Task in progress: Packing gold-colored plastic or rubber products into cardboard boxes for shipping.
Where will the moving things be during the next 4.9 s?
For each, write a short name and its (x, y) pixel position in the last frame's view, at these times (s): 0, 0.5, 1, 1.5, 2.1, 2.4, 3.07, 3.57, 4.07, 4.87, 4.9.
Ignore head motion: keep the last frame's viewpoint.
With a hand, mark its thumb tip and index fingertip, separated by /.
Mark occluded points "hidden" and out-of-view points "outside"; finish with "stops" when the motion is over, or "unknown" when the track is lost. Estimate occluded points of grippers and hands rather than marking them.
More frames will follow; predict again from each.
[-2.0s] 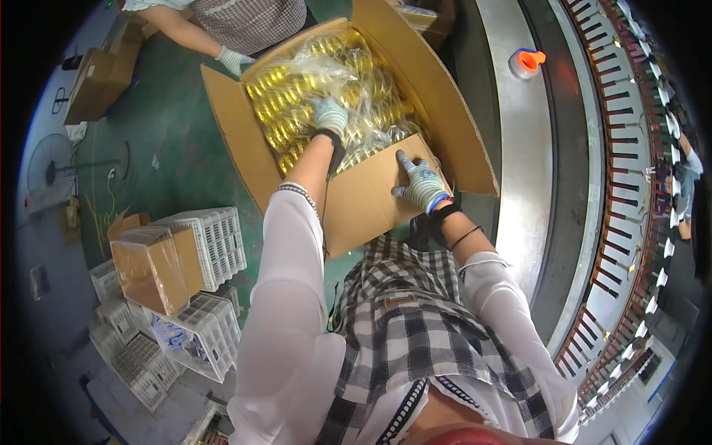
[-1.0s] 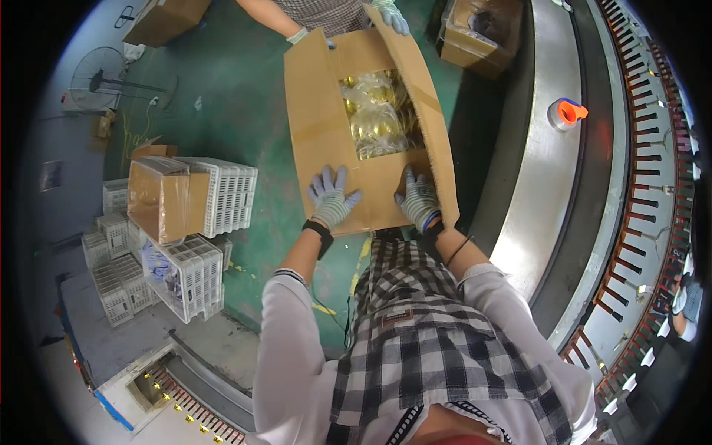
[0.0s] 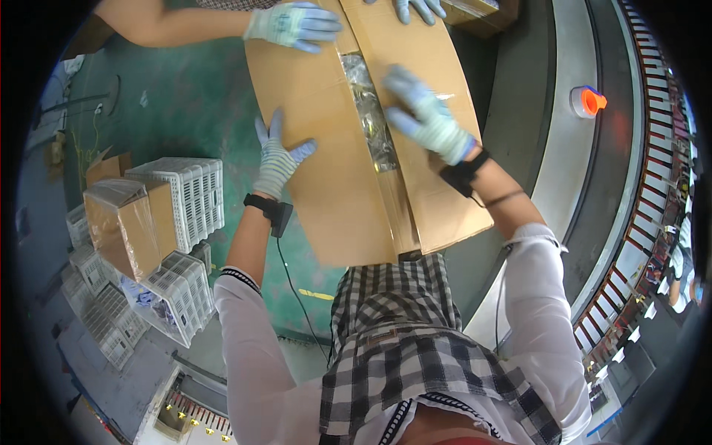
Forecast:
large cardboard box of gold parts: (370, 133) (370, 119) (382, 114) (375, 108) (380, 107) (380, 109) (390, 116) (379, 117) (375, 116) (381, 118) (382, 116)
left hand: (320, 145)/(279, 108) (299, 110)/(268, 86) (312, 103)/(277, 83) (322, 115)/(295, 81) (343, 122)/(307, 76) (343, 119)/(307, 73) (326, 143)/(305, 125) (314, 141)/(290, 122) (295, 111)/(279, 98) (278, 99)/(299, 95) (281, 98)/(301, 95)
right hand: (393, 112)/(389, 81) (449, 78)/(452, 64) (447, 95)/(470, 54) (383, 128)/(367, 101) (375, 88)/(364, 62) (396, 158)/(386, 126) (459, 103)/(470, 79) (442, 108)/(469, 81) (439, 108)/(470, 78) (451, 163)/(481, 133) (452, 162)/(483, 133)

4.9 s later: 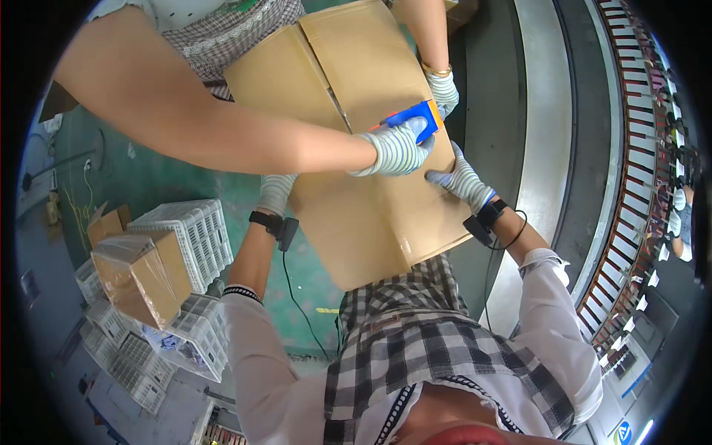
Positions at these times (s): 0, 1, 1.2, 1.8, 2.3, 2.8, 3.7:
large cardboard box of gold parts: (358, 148) (373, 171) (366, 169) (369, 171) (354, 156) (351, 151) (346, 150)
left hand: (268, 147)/(285, 141) (292, 194)/(311, 191) (293, 200)/(306, 196) (349, 214)/(302, 197) (291, 167)/(246, 161) (274, 180)/(266, 170) (269, 111)/(245, 113)
right hand: (425, 178)/(449, 142) (434, 181)/(450, 150) (427, 177)/(442, 148) (427, 176)/(441, 146) (408, 114)/(423, 91) (377, 71)/(400, 52) (373, 63)/(381, 52)

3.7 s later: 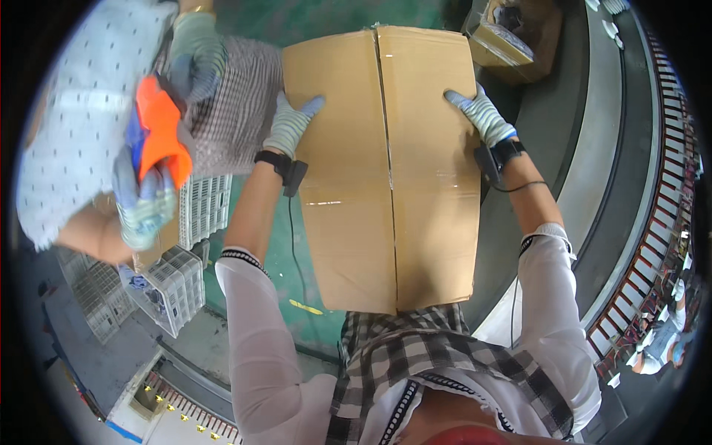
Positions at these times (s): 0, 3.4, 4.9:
large cardboard box of gold parts: (387, 169) (422, 210) (413, 154)
left hand: (322, 101)/(293, 92) (335, 338)/(339, 331) (323, 235)/(319, 231)
right hand: (445, 93)/(453, 82) (418, 323)/(421, 319) (447, 193)/(441, 194)

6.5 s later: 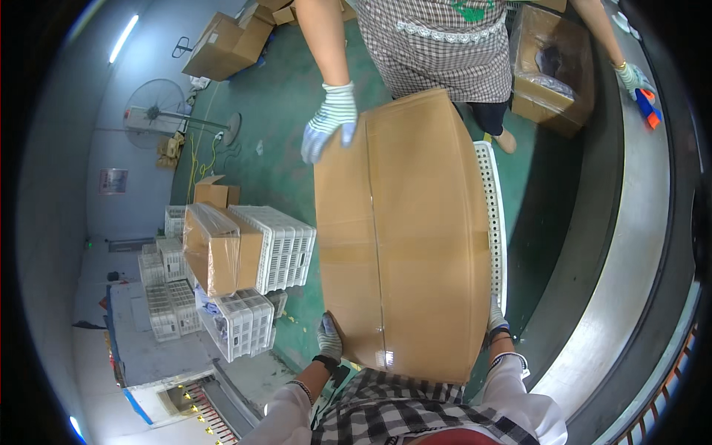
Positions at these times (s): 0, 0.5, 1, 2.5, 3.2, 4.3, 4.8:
large cardboard box of gold parts: (400, 243) (391, 244) (384, 242) (274, 94) (265, 55) (266, 30) (274, 23)
left hand: (327, 314)/(333, 313) (316, 307)/(326, 308) (311, 291)/(319, 293) (239, 146)/(251, 155) (233, 90)/(243, 94) (238, 53)/(244, 59) (241, 42)/(246, 48)
right hand: (493, 292)/(479, 296) (489, 295)/(477, 297) (486, 310)/(474, 307) (319, 83)/(335, 93) (298, 30)/(308, 39) (290, 7)/(295, 14) (294, 7)/(295, 13)

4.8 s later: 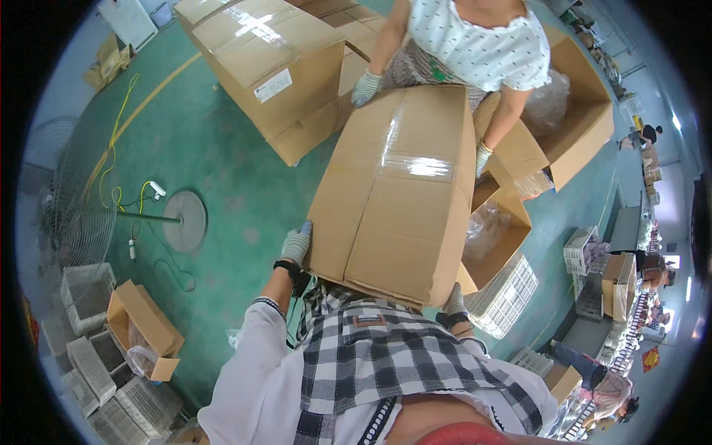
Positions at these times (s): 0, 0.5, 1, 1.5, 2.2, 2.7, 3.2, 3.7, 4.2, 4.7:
large cardboard box of gold parts: (395, 198) (414, 162) (427, 130) (438, 103) (403, 35) (340, 4) (333, 6) (333, 6) (333, 6) hidden
left hand: (309, 221)/(304, 233) (329, 164)/(323, 178) (362, 112)/(352, 128) (370, 65)/(360, 81) outside/(341, 2) outside outside outside unknown
right hand: (456, 280)/(442, 278) (473, 240)/(457, 237) (489, 200)/(477, 198) (490, 157)/(475, 157) (451, 71)/(443, 73) (351, 35)/(347, 36) (343, 38)/(339, 41) (365, 55)/(365, 60) (393, 143)/(390, 143) outside

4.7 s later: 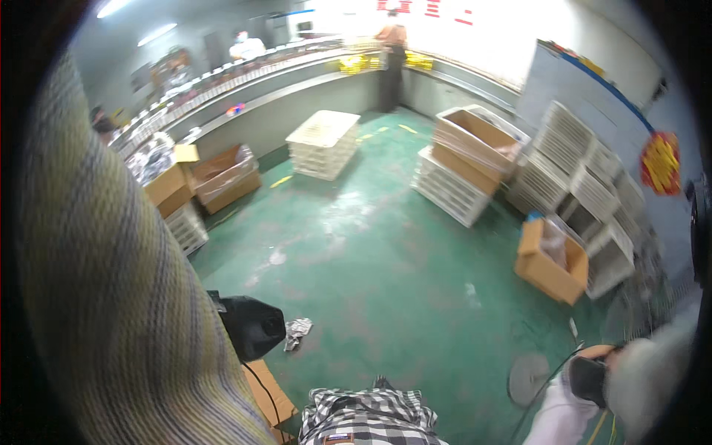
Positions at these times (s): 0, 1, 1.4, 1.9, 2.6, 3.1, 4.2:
open plastic-lined cardboard box: (476, 147) (476, 147) (476, 147) (476, 147) (475, 130) (429, 100) (338, 102)
left hand: (219, 169)/(143, 89) (360, 32)/(353, 18) (407, 33)/(404, 23) (451, 111)/(446, 111) (435, 122)/(436, 124) (390, 105)/(390, 106) (322, 120)/(312, 121)
right hand: (611, 306)/(614, 306) (440, 81)/(437, 80) (456, 84)/(463, 88) (492, 122)/(500, 133) (474, 138)/(477, 143) (436, 106)/(438, 109) (359, 104)/(359, 108)

